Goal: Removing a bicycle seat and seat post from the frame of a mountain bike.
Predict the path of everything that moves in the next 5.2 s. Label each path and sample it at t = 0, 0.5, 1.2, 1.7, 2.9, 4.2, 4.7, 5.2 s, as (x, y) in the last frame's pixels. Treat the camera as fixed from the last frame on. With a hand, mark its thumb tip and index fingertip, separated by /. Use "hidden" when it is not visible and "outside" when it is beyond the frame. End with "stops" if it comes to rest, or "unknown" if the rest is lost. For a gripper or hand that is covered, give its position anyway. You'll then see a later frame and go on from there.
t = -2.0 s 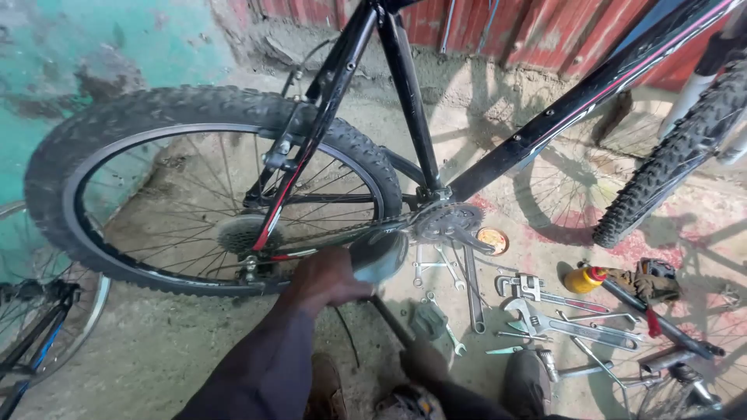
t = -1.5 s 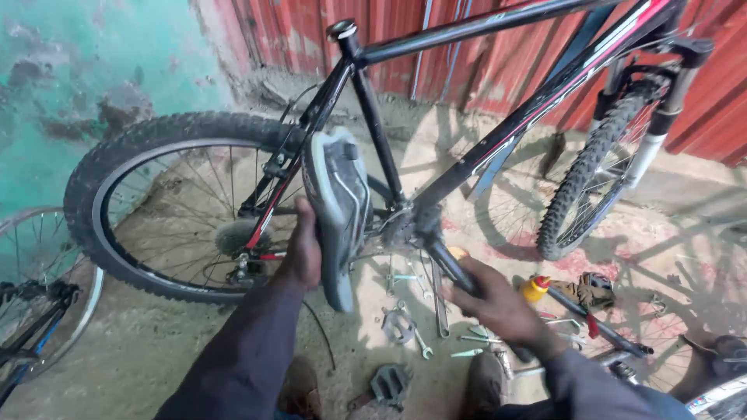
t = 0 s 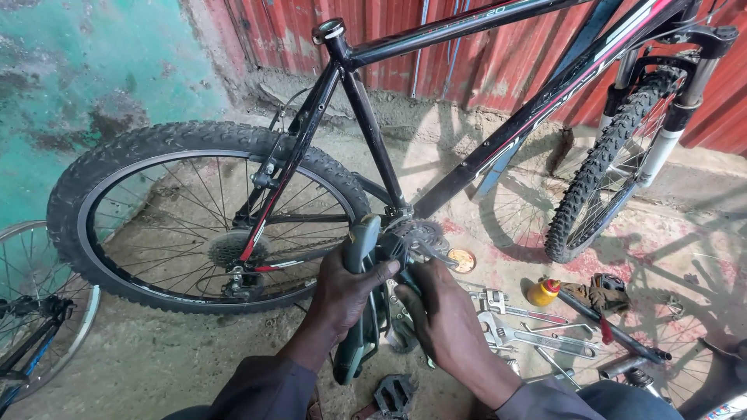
grey and black bicycle saddle: (360, 301) (360, 288) (359, 295) (348, 300) (331, 260) (331, 314) stops
black seat post with clamp: (414, 297) (419, 301) (440, 334) (416, 306) (448, 252) (448, 269) (415, 259) (429, 288)
left hand: (393, 268)/(385, 252) (401, 277)/(390, 253) (401, 274)/(383, 251) (384, 261)/(384, 252) (375, 211)/(361, 209) (366, 238)/(371, 221) (371, 244)/(383, 224) (372, 245)/(385, 218)
right hand: (399, 288)/(405, 276) (404, 284)/(415, 293) (413, 273)/(410, 287) (407, 286)/(411, 290) (424, 243)/(433, 230) (391, 270)/(402, 253) (397, 269)/(407, 262) (410, 244)/(406, 254)

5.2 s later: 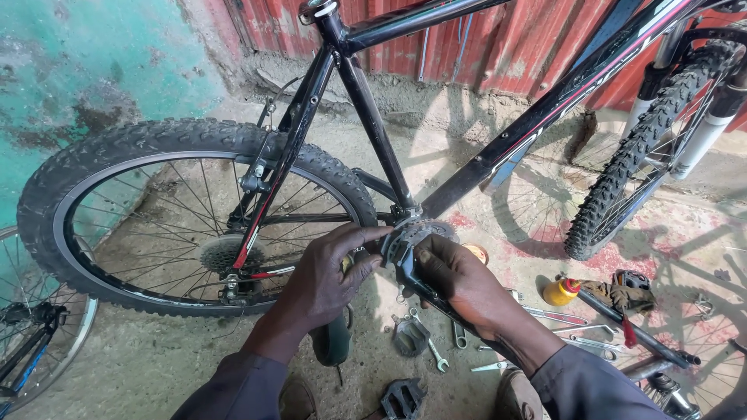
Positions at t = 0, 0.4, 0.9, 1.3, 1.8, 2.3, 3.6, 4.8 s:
grey and black bicycle saddle: (330, 338) (365, 382) (368, 380) (364, 383) (352, 378) (344, 378) (362, 365) (353, 363)
black seat post with clamp: (441, 303) (416, 283) (411, 287) (411, 290) (406, 277) (409, 277) (400, 274) (401, 271)
left hand: (377, 256)/(392, 225) (438, 307)/(419, 306) (432, 292)/(416, 314) (430, 296)/(417, 315) (414, 299)/(407, 297) (414, 305)/(408, 301) (417, 286)/(409, 302) (415, 292)/(403, 304)
right hand: (419, 253)/(415, 264) (442, 229)/(422, 218) (430, 232)/(420, 234) (430, 235)/(433, 230) (468, 200)/(457, 193) (442, 237)/(436, 195) (428, 232)/(418, 230) (425, 241)/(413, 227)

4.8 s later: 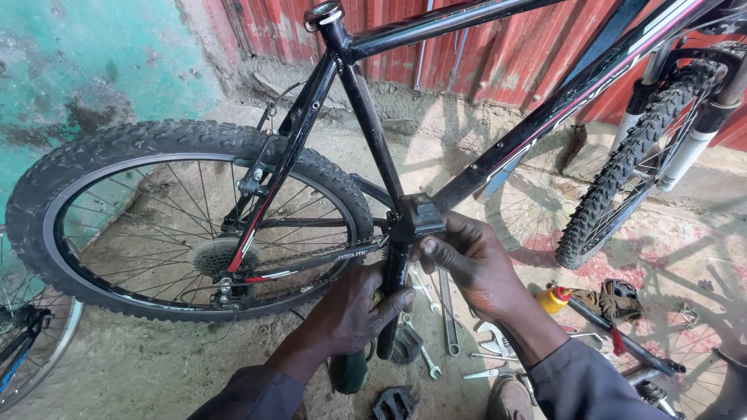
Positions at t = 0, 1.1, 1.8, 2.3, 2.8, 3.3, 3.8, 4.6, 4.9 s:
grey and black bicycle saddle: (348, 366) (350, 366) (356, 342) (362, 340) (363, 339) (364, 338) (339, 372) (350, 363) (347, 362)
black seat post with clamp: (397, 274) (397, 274) (387, 282) (385, 271) (385, 271) (384, 270) (386, 288) (381, 292) (379, 291)
left hand: (411, 296)/(398, 307) (413, 293)/(401, 307) (394, 266)/(383, 210) (400, 275)/(386, 216) (405, 272)/(390, 221) (404, 271)/(387, 220) (391, 254)/(383, 214) stops
right hand: (421, 245)/(410, 231) (419, 251)/(411, 227) (400, 270)/(400, 255) (393, 264)/(395, 257) (388, 270)/(392, 258) (385, 267)/(382, 257) (387, 259)/(388, 252) (386, 264)/(392, 261) (388, 264)/(390, 260)

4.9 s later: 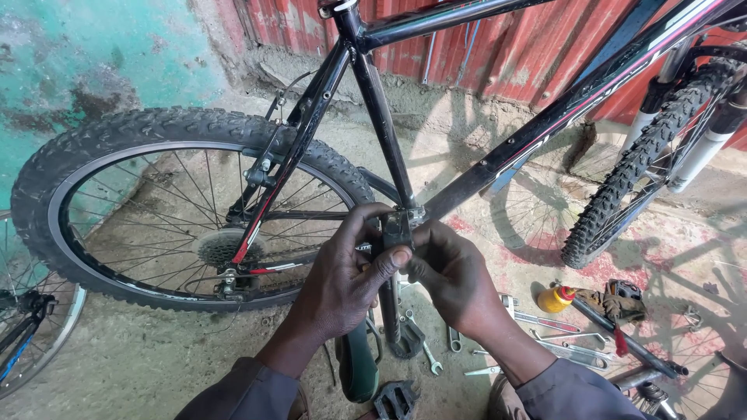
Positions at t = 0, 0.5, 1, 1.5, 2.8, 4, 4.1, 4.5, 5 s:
grey and black bicycle saddle: (356, 356) (355, 358) (352, 355) (378, 353) (350, 339) (319, 348) (329, 339) (321, 341) (328, 351)
black seat post with clamp: (389, 286) (386, 284) (384, 286) (396, 289) (464, 296) (460, 295) (462, 296) (459, 294) (422, 288)
left hand: (402, 247)/(389, 207) (399, 247)/(389, 209) (403, 247)/(389, 210) (399, 248)/(396, 217) (366, 230)/(381, 226) (364, 240)/(377, 230) (367, 260)/(376, 235) (370, 246)/(358, 254) (371, 238)/(356, 271)
right hand: (398, 259)/(400, 255) (396, 259)/(398, 254) (393, 257)/(400, 257) (396, 263)/(392, 244) (391, 282)/(394, 258) (394, 289)/(398, 280) (393, 290)/(399, 282) (391, 291)/(393, 272) (392, 295)/(404, 301)

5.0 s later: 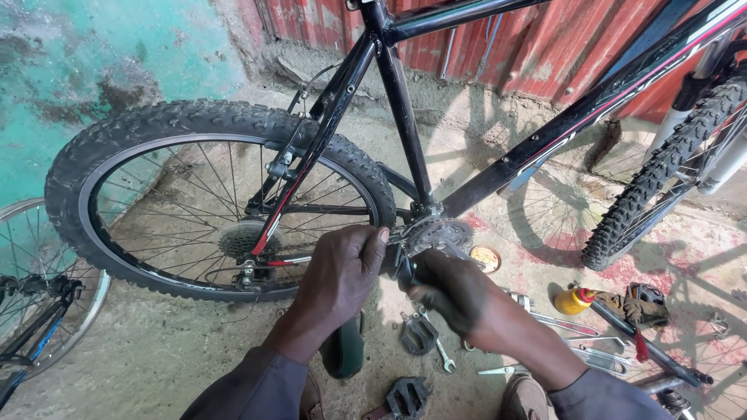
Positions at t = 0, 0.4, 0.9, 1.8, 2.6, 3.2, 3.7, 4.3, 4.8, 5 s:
black seat post with clamp: (438, 286) (451, 339) (439, 345) (461, 340) (466, 339) (472, 341) (463, 345) (458, 324) (458, 313) (446, 293)
left hand: (385, 234)/(370, 267) (395, 246)/(383, 262) (397, 256)/(389, 263) (398, 253)/(383, 273) (391, 266)/(389, 268) (396, 270)/(402, 255) (399, 263)/(380, 283) (428, 299)/(428, 240) (401, 257)/(414, 227) (403, 268)/(409, 244)
right hand: (408, 292)/(419, 299) (410, 296)/(419, 294) (408, 304)/(403, 257) (409, 308)/(413, 264) (412, 312)/(416, 263) (422, 309)/(418, 256) (407, 321)/(409, 274) (441, 267)/(418, 254) (432, 266)/(421, 263) (424, 282)/(418, 257)

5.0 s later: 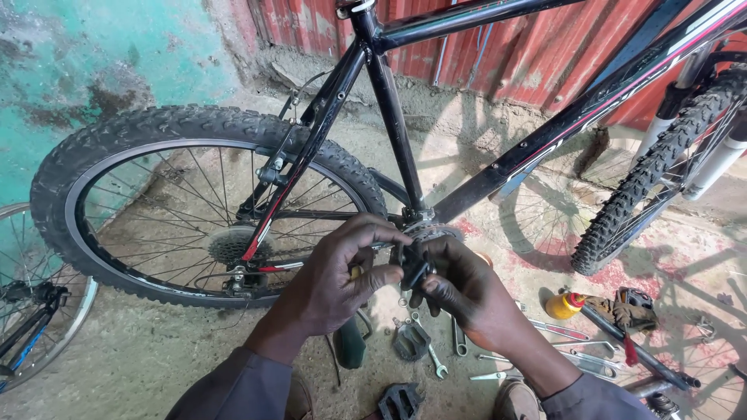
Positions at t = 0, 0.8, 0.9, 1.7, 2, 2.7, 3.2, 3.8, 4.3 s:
grey and black bicycle saddle: (348, 342) (343, 344) (349, 342) (349, 348) (359, 352) (362, 352) (359, 350) (350, 346) (354, 351)
left hand: (401, 272)/(407, 248) (406, 266)/(391, 253) (410, 268)/(400, 250) (402, 274)/(407, 252) (405, 284)/(406, 253) (412, 269)/(406, 255) (405, 270)/(400, 256) (395, 278)/(420, 248) (410, 285)/(422, 252)
right hand: (422, 286)/(416, 261) (412, 288)/(404, 262) (408, 298)/(399, 282) (410, 292)/(406, 285) (409, 297)/(403, 271) (410, 294)/(406, 254) (410, 293)/(408, 247) (415, 298)/(408, 268) (412, 300)/(407, 255)

